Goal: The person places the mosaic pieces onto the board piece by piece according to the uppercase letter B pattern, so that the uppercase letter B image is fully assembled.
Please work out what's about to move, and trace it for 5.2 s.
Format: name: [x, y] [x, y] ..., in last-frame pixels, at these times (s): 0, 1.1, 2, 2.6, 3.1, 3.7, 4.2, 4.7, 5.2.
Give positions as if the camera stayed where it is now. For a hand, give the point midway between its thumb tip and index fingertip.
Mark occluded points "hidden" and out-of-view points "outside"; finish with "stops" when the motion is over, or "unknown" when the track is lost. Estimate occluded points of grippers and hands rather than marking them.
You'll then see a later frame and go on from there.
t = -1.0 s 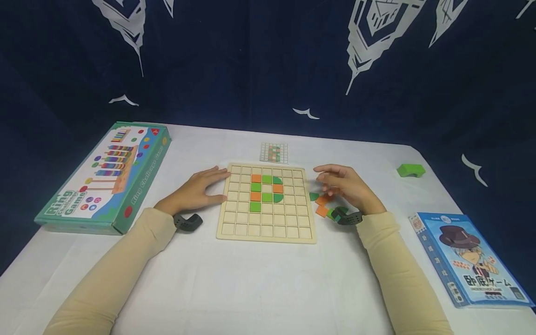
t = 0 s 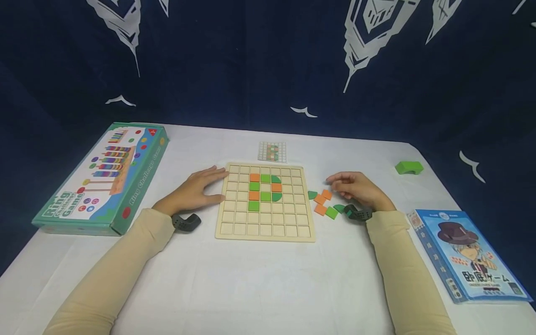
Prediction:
orange square tile: [327, 195] [324, 189] [322, 181] [306, 174] [285, 179] [267, 194] [266, 202] [266, 206] [265, 207]
right hand: [335, 186] [333, 192] [331, 184] [315, 178] [295, 182] [277, 197] [276, 203] [276, 207] [275, 209]

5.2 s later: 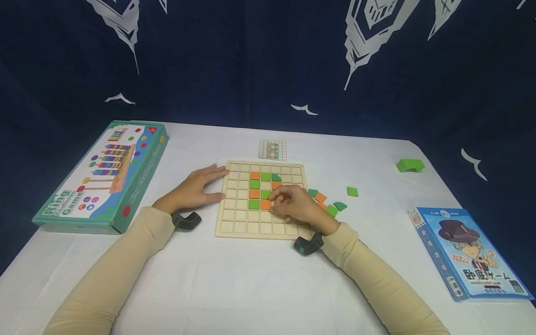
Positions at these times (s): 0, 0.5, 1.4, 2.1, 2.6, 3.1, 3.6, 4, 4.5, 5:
dark green quarter-circle tile: [312, 193] [312, 193] [312, 193] [312, 193] [312, 192] [313, 190] [317, 179] [320, 175] [310, 177] [297, 184]
right hand: [275, 207] [277, 204] [319, 178] [324, 183] [317, 193] [317, 190] [321, 178] [325, 173] [316, 174] [304, 183]

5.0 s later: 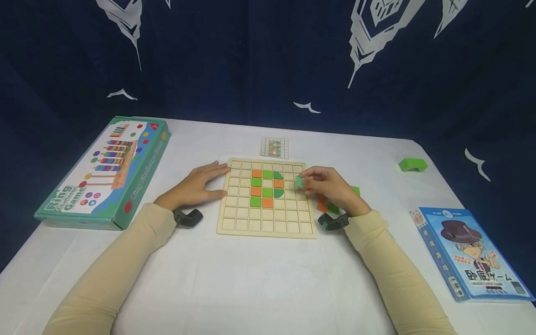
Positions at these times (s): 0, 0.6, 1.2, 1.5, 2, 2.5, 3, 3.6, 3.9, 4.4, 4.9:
dark green quarter-circle tile: [299, 182] [282, 196] [279, 203] stops
right hand: [307, 181] [290, 196] [287, 202] [287, 204] [287, 203] [305, 191] [331, 185] [335, 188] [332, 195] [332, 193] [334, 190]

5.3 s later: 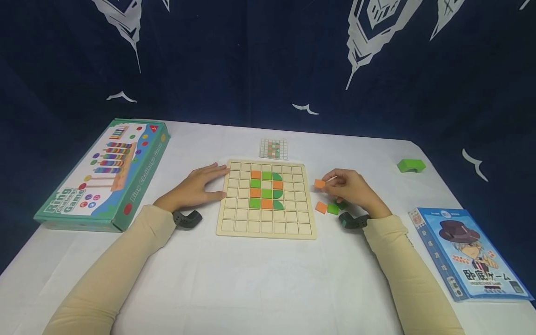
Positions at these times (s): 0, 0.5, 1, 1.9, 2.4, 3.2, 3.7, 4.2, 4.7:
orange square tile: [319, 184] [303, 183] [285, 187] [264, 201] [259, 209] [255, 214] stops
right hand: [329, 186] [311, 186] [294, 190] [274, 203] [269, 212] [264, 216] [265, 216] [290, 198] [328, 176]

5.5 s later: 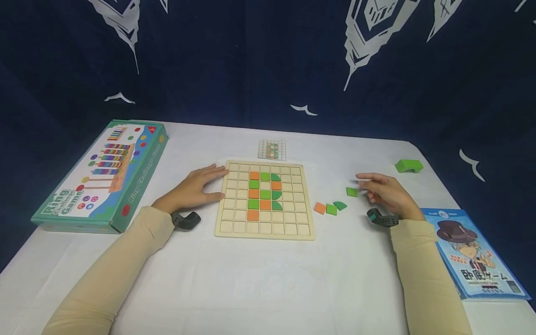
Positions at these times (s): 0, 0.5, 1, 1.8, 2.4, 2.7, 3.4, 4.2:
light green square tile: [352, 192] [352, 192] [352, 192] [346, 186] [327, 184] [317, 186] [293, 191] [267, 210]
right hand: [361, 181] [363, 187] [362, 193] [356, 189] [336, 186] [327, 188] [303, 194] [278, 211]

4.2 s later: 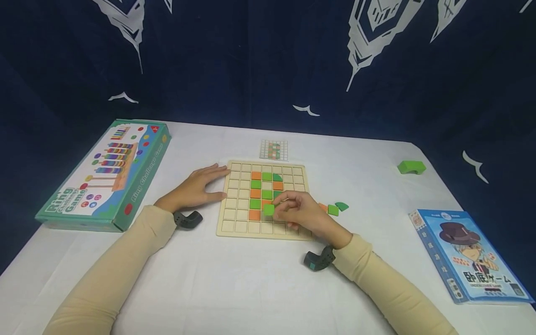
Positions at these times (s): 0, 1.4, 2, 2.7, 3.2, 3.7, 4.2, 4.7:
light green square tile: [269, 210] [255, 226] stops
right hand: [280, 211] [265, 229] [277, 215] [316, 196] [330, 193] [330, 206] stops

